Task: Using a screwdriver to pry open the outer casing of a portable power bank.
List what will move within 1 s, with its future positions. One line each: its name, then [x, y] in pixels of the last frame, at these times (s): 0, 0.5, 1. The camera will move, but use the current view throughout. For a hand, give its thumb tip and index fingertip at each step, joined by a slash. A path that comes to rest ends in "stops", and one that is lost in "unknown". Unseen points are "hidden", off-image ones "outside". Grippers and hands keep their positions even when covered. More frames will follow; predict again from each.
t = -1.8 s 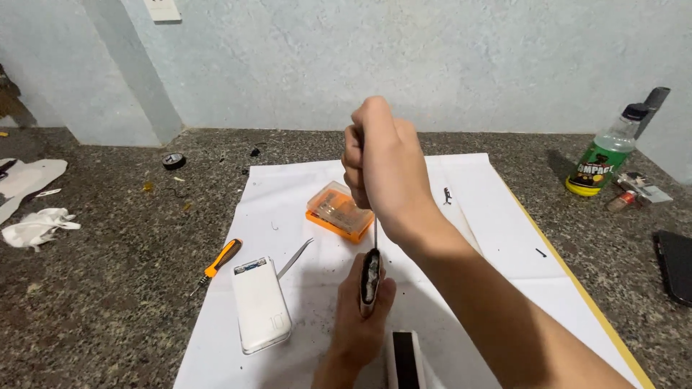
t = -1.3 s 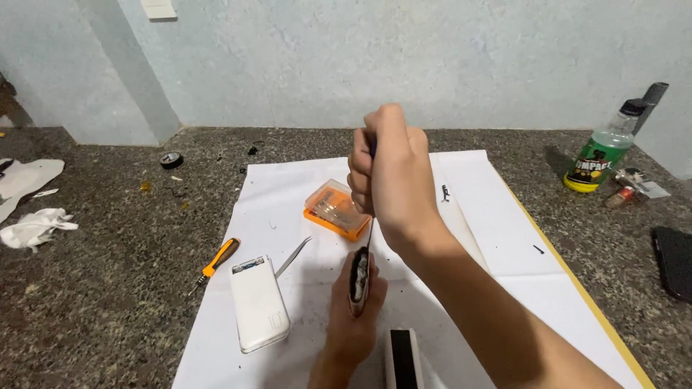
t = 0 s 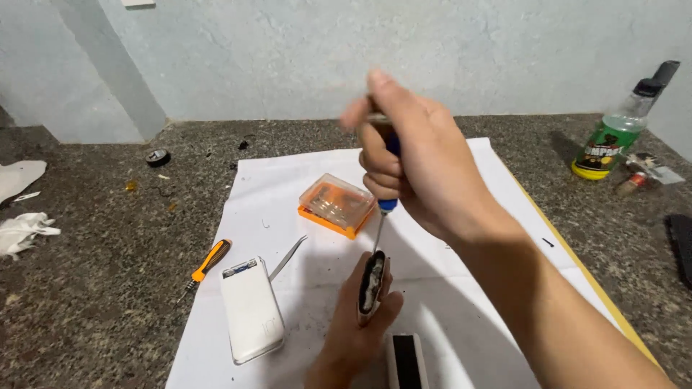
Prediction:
blue-handled screwdriver: [388, 194] [370, 185] [368, 194]
left hand: [399, 290]/[389, 285] [383, 300]/[370, 259] [385, 298]/[385, 292]
right hand: [373, 73]/[347, 130] [367, 111]/[386, 143] [363, 109]/[373, 162]

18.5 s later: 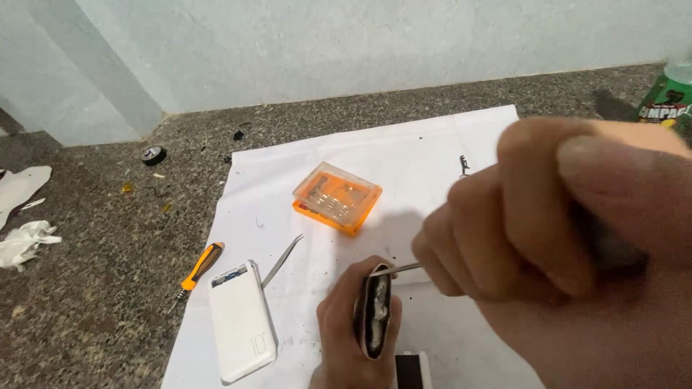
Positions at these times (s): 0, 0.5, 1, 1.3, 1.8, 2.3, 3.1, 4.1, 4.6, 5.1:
blue-handled screwdriver: hidden hidden [441, 255] [477, 261] [453, 256] [473, 274] [462, 243] [453, 252] [429, 208] [358, 196]
white power bank with open black end: [374, 313] [368, 314] [361, 313] [373, 319] [372, 319] [367, 318] [385, 311] [373, 324] [364, 321] [355, 308]
left hand: [397, 293]/[393, 273] [380, 291]/[380, 267] [387, 297]/[386, 271] [393, 298]/[393, 282] [399, 301]/[394, 279] [391, 297]/[391, 280] [406, 306]/[408, 274] [403, 329]/[421, 317] [393, 328]/[401, 329] [376, 312]/[392, 307]

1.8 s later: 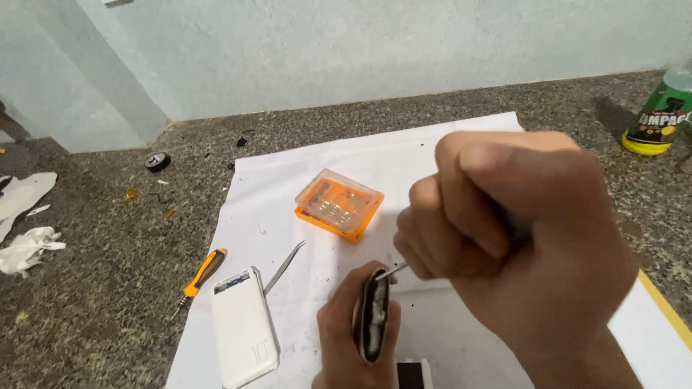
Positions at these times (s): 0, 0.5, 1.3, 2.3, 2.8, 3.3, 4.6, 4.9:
blue-handled screwdriver: [449, 249] [469, 267] [458, 236] [448, 243] [426, 204] [357, 193] [356, 213] [346, 213]
white power bank with open black end: [372, 317] [367, 315] [385, 309] [373, 321] [364, 318] [356, 306] stops
left hand: [398, 299]/[394, 278] [390, 295]/[391, 279] [405, 304]/[407, 273] [403, 326]/[421, 314] [393, 325]/[401, 327] [376, 310]/[392, 306] [382, 317]/[396, 307] [384, 311]/[398, 302]
right hand: [461, 166]/[492, 228] [536, 204]/[570, 254] [477, 147]/[513, 209] [470, 150]/[442, 226] [453, 83]/[454, 164] [349, 75]/[362, 143] [352, 98]/[371, 165] [337, 103]/[358, 168]

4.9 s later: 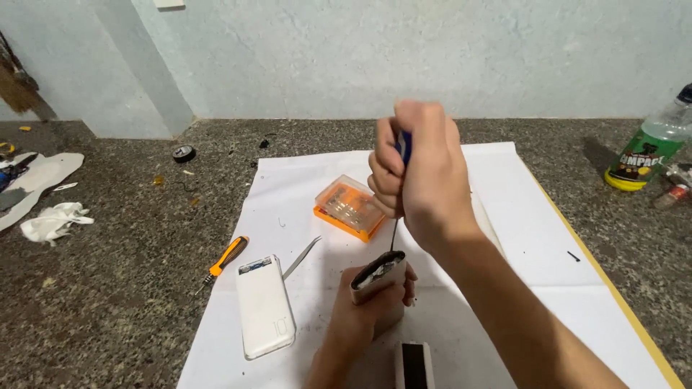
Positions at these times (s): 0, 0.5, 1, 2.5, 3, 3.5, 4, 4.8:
blue-handled screwdriver: [399, 194] [400, 193] [362, 201] [405, 206] [435, 202] [384, 246] [407, 197] [410, 201]
white power bank with open black end: [379, 285] [374, 283] [374, 287] [374, 279] [380, 286] [359, 287] [377, 285] [380, 288]
left hand: [402, 288]/[414, 282] [401, 284]/[408, 278] [402, 292]/[394, 302] [402, 276]/[408, 276] [410, 280]/[413, 275] [383, 292]/[361, 309] [402, 277]/[407, 277] [406, 283]/[412, 278]
right hand: [403, 117]/[412, 163] [411, 111]/[420, 156] [340, 129]/[371, 168] [420, 117]/[417, 180] [465, 112]/[463, 169] [375, 171]/[383, 236] [424, 98]/[430, 146] [424, 112]/[408, 162]

